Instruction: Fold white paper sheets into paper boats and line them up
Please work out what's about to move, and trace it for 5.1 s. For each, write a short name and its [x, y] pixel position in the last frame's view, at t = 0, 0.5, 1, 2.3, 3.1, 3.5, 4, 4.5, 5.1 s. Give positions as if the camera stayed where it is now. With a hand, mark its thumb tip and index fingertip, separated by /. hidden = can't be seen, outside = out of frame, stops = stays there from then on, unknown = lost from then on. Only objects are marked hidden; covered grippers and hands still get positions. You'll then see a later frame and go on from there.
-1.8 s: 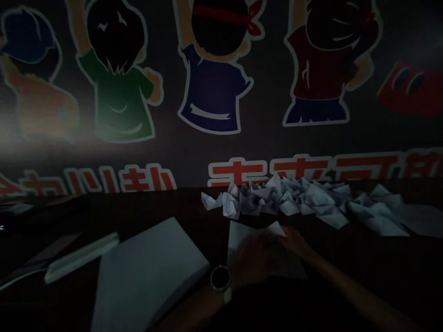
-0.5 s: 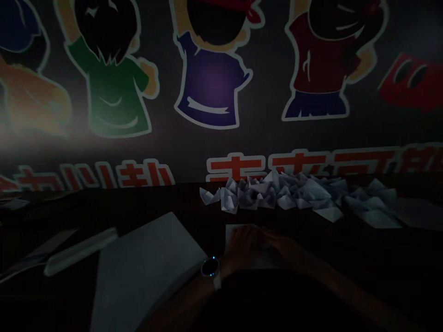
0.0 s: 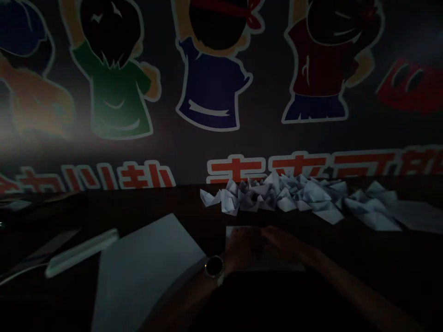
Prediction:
white paper sheet: [262, 249] [262, 249] [263, 249] [281, 250] [286, 248] [279, 245] stops
right hand: [264, 246]/[257, 238] [262, 237]/[256, 234] [267, 243]/[263, 240] [302, 320]/[288, 277] unknown

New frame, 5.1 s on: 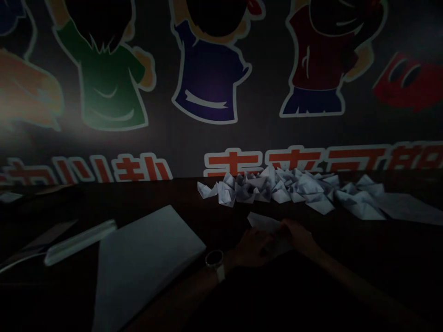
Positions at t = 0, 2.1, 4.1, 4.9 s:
white paper sheet: [271, 234] [279, 238] [255, 231] [256, 231]
left hand: [275, 258]/[277, 243] [268, 250]/[278, 238] [254, 242]/[259, 235] [251, 234]/[248, 235]
right hand: [284, 230]/[281, 231] [286, 290]/[275, 257] [267, 247]/[260, 233] [268, 232]/[266, 234]

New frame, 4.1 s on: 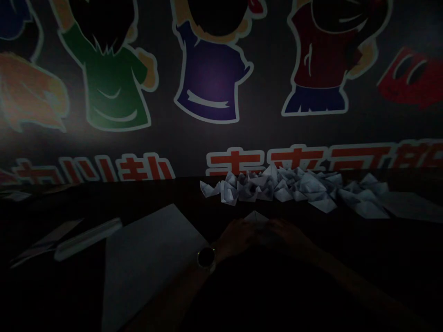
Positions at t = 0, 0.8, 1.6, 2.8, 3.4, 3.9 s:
left hand: [257, 240]/[262, 233] [253, 232]/[250, 233] [252, 232]/[249, 231] [253, 231]/[249, 232] [254, 232]/[250, 231] [261, 235]/[265, 228]
right hand: [269, 245]/[262, 231] [271, 230]/[268, 232] [273, 230]/[273, 230] [269, 258]/[257, 236] [294, 258]/[293, 236] [268, 256]/[262, 233]

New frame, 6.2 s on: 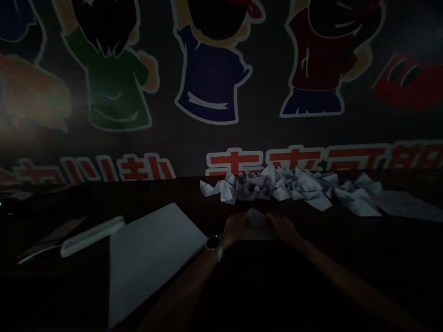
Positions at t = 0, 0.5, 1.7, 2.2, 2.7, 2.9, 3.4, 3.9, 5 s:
white paper sheet: [257, 226] [258, 226] [254, 227] [256, 227] [257, 228] [258, 221] [266, 216] [261, 224] [256, 221]
left hand: [249, 221]/[247, 221] [256, 225]/[259, 218] [246, 248]/[243, 225] [245, 240]/[245, 228] [241, 225]/[237, 219] [241, 223]/[238, 220] [258, 228]/[255, 226] [246, 215]/[241, 201] [249, 225]/[250, 228]
right hand: [268, 221]/[265, 220] [276, 219]/[273, 217] [254, 239]/[247, 224] [280, 241]/[276, 222] [269, 225]/[274, 223] [273, 215]/[274, 216] [268, 216]/[265, 214] [270, 230]/[262, 227] [269, 225]/[267, 228]

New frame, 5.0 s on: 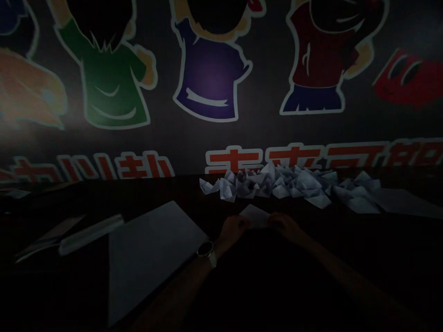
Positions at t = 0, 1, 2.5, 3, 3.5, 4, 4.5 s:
left hand: [249, 223]/[249, 225] [247, 224]/[245, 225] [248, 223]/[250, 215] [250, 250]/[245, 227] [243, 236]/[234, 226] [246, 228]/[248, 230] [245, 218]/[242, 219]
right hand: [268, 223]/[267, 225] [271, 219]/[270, 215] [260, 245]/[255, 226] [263, 244]/[255, 225] [262, 244]/[254, 225] [260, 237]/[255, 226] [268, 215]/[268, 217]

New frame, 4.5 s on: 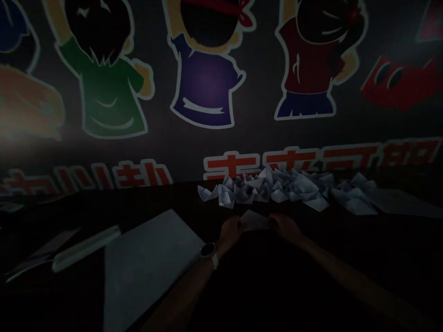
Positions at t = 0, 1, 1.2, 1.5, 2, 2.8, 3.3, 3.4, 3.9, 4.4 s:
white paper sheet: [254, 221] [256, 220] [253, 220] [254, 221] [253, 220] [250, 221] [250, 223] [251, 221] [273, 228] [263, 266]
left hand: [245, 224]/[242, 226] [254, 224]/[258, 221] [270, 242]/[269, 225] [270, 243]/[267, 226] [267, 246]/[267, 224] [238, 229]/[231, 227] [246, 231]/[237, 223] [244, 230]/[236, 223] [264, 245]/[259, 233] [255, 229]/[256, 227]
right hand: [268, 221]/[268, 223] [267, 220]/[268, 219] [269, 219]/[269, 220] [271, 218]/[272, 218] [260, 236]/[257, 223] [260, 240]/[258, 222] [265, 237]/[263, 222] [271, 235]/[269, 225] [272, 212]/[264, 215] [260, 241]/[252, 236]

